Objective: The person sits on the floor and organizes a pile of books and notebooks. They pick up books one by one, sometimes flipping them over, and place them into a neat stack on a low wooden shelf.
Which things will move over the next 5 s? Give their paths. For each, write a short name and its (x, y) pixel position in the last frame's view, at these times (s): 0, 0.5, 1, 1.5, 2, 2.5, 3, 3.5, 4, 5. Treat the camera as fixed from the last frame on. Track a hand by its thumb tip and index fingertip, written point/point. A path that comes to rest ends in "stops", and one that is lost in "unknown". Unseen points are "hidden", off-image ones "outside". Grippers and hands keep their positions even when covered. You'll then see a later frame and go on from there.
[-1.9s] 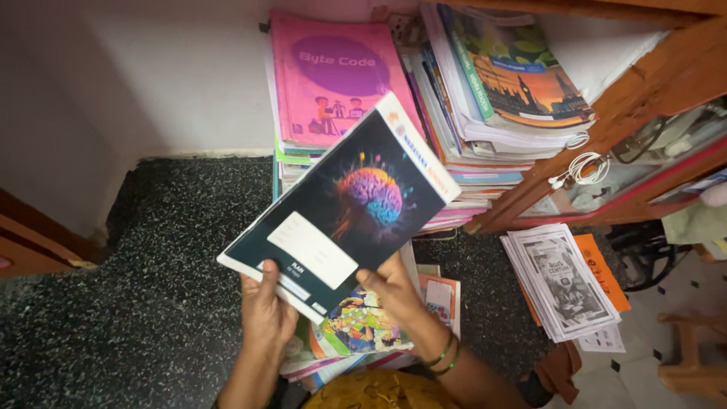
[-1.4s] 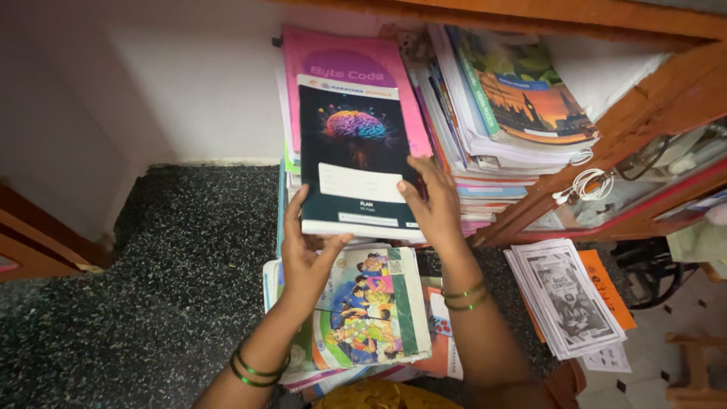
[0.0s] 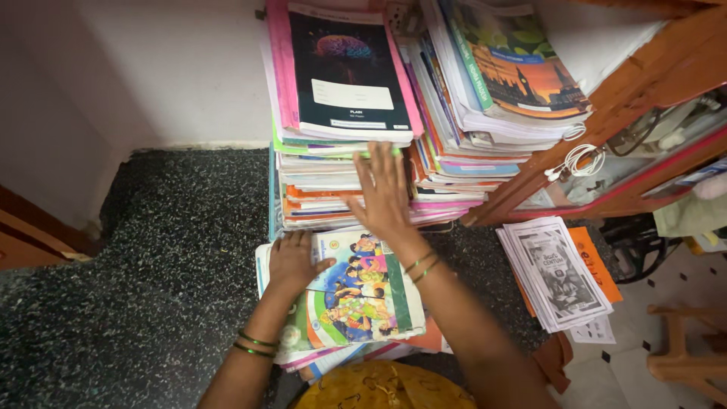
green Hindi textbook numbered 6: (346, 290) (344, 292) (341, 289) (325, 271) (213, 290) (222, 273) (322, 139) (351, 125) (348, 76) (349, 64)
left hand: (335, 261)/(306, 228) (330, 253)/(303, 228) (294, 248)/(247, 228) (302, 303)/(293, 284) (170, 284)/(172, 265) (230, 340)/(211, 306) (289, 230)/(254, 178) (311, 201)/(291, 167) (305, 245)/(286, 212) (299, 264)/(286, 260)
right hand: (341, 195)/(356, 152) (347, 241)/(360, 230) (354, 241)/(373, 231) (384, 232)/(389, 229) (291, 273)/(286, 264) (303, 276)/(298, 260) (387, 148)/(390, 122) (347, 223)/(361, 172) (352, 147)/(350, 118) (347, 259)/(352, 234)

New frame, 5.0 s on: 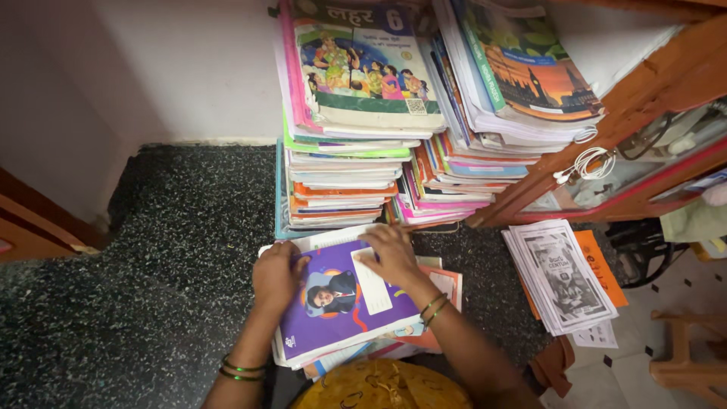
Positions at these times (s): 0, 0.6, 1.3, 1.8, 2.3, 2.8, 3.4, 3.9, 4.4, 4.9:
purple practice notebook: (344, 294) (345, 280) (321, 263) (325, 197) (352, 93) (359, 72) (363, 59) stops
coverless white textbook with green lines: hidden (320, 327) (320, 327) (320, 327) (320, 327) (320, 327) (320, 327) (334, 296) (320, 261) (323, 203)
left hand: (307, 261)/(295, 256) (289, 291)/(267, 272) (253, 278)/(248, 267) (305, 277)/(267, 217) (347, 171)/(315, 130) (342, 148)/(318, 111) (294, 194)/(267, 165) (299, 243)/(284, 235) (285, 220)/(267, 203) (301, 256)/(288, 227)
right hand: (355, 257)/(361, 233) (366, 243)/(387, 238) (378, 253)/(380, 244) (384, 213)/(377, 203) (387, 120)/(403, 91) (345, 120)/(352, 97) (344, 188)/(362, 147) (335, 250)/(351, 237) (348, 222)/(360, 217) (387, 197)/(380, 186)

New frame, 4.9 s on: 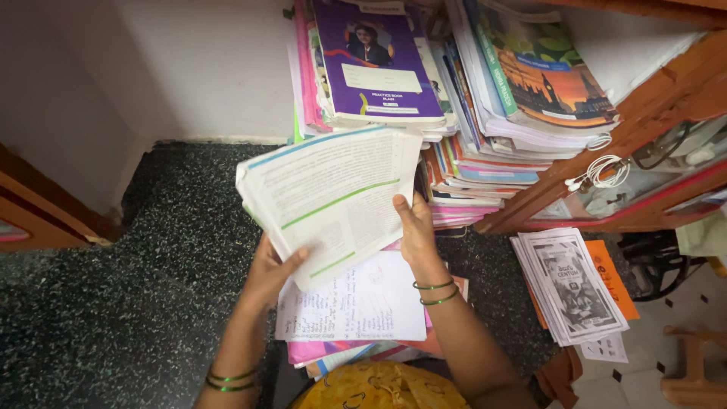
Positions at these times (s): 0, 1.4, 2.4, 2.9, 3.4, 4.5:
coverless white textbook with green lines: (332, 202) (379, 105) (374, 43) stops
coverless handwritten notebook: (354, 301) (354, 301) (354, 301) (360, 304) (360, 304) (387, 163)
left hand: (309, 254)/(297, 224) (331, 179)/(315, 144) (310, 259)/(296, 235) (319, 270)/(276, 244) (319, 271)/(283, 250) (345, 276)/(350, 248)
right hand: (397, 197)/(390, 185) (446, 134)/(451, 111) (368, 119)/(370, 83) (370, 159)/(392, 110) (345, 278)/(358, 249) (426, 155)/(425, 157)

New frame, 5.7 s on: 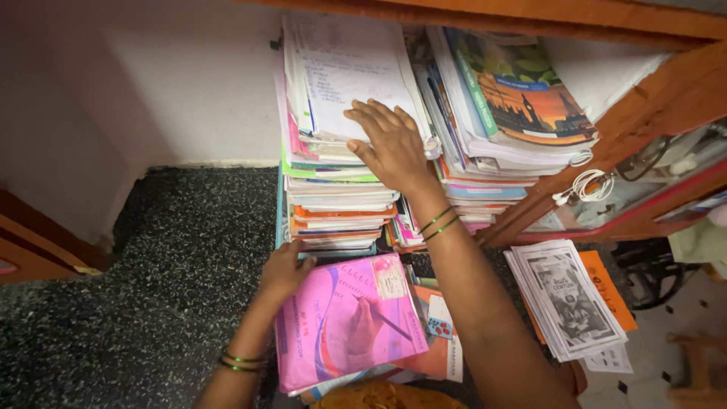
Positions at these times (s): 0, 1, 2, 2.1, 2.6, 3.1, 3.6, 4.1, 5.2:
pink covered book: (349, 320) (348, 331) (362, 126) (363, 124) (356, 88) (358, 79) (321, 87) stops
orange practice notebook: hidden hidden (358, 324) (358, 324) (358, 324) (350, 328) (350, 337) (344, 339) (336, 126)
left hand: (315, 258)/(307, 245) (317, 289)/(304, 278) (335, 220)/(351, 199) (337, 210)/(353, 189) (309, 224)/(302, 205) (325, 290)/(312, 282) (333, 307)/(321, 286) (327, 321)/(312, 300) (278, 163)/(272, 134)
right hand: (350, 144)/(349, 113) (367, 292)/(364, 260) (432, 146)/(444, 123) (435, 145)/(465, 115) (350, 143)/(358, 117) (345, 118)/(352, 89) (345, 117)/(352, 89) (345, 119)/(351, 91) (396, 93)/(389, 81)

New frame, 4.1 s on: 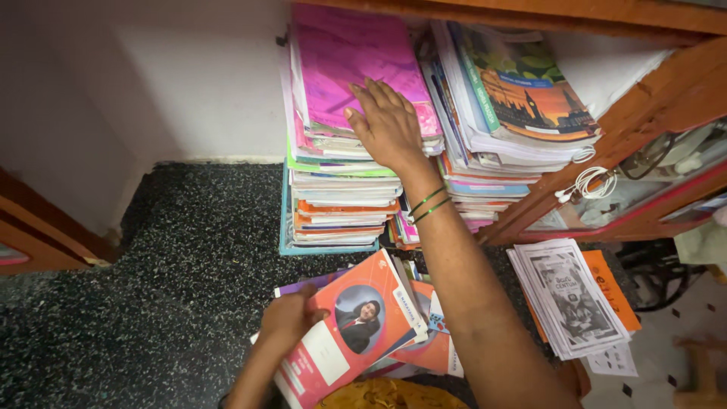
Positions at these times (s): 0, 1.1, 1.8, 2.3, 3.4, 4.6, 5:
orange practice notebook: (344, 329) (338, 117) (357, 92) (360, 94) (372, 65) (379, 62) (379, 62)
dark blue notebook with globe cover: hidden (355, 317) (355, 317) (355, 317) (355, 317) (351, 324) (362, 206)
left hand: (328, 312)/(314, 291) (281, 153)/(276, 125) (294, 50)/(270, 36) (348, 175)/(320, 132) (322, 272)/(302, 256) (352, 295)/(343, 282) (298, 203)/(291, 195)
right hand: (348, 112)/(354, 84) (400, 86)/(393, 74) (414, 85)/(415, 63) (405, 91)/(407, 67) (371, 120)/(374, 89) (373, 129)/(379, 95) (460, 175)/(437, 131)

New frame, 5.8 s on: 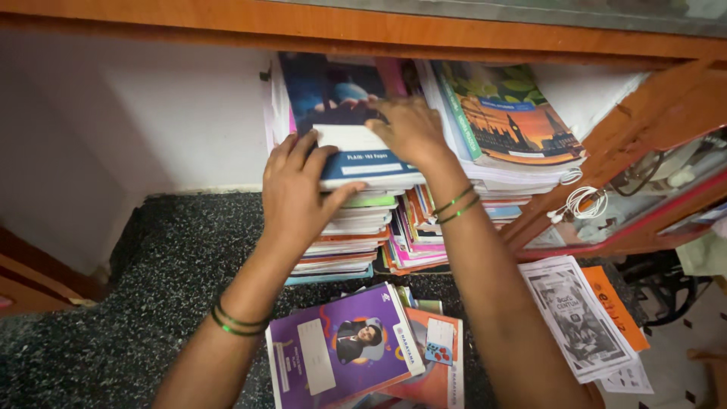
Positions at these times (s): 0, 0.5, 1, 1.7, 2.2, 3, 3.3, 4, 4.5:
dark blue notebook with globe cover: (346, 123) (342, 104) (349, 102) stops
bunch of notebooks with purple top cover: (343, 344) (343, 344) (343, 344) (342, 346) (347, 323) (340, 308) (342, 294) (475, 194) (519, 139)
left hand: (363, 187)/(329, 148) (351, 157)/(321, 125) (300, 209)/(271, 184) (343, 318)/(328, 299) (344, 318)/(340, 306) (321, 301)/(314, 283) (327, 322)/(320, 309) (420, 272)/(406, 216) (494, 205)/(477, 162)
right hand: (368, 123)/(370, 107) (357, 134)/(358, 114) (364, 232)/(374, 196) (376, 286)/(380, 270) (361, 284)/(357, 266) (374, 330)/(369, 308) (369, 329)/(363, 318) (484, 252)/(479, 239) (588, 172)/(598, 155)

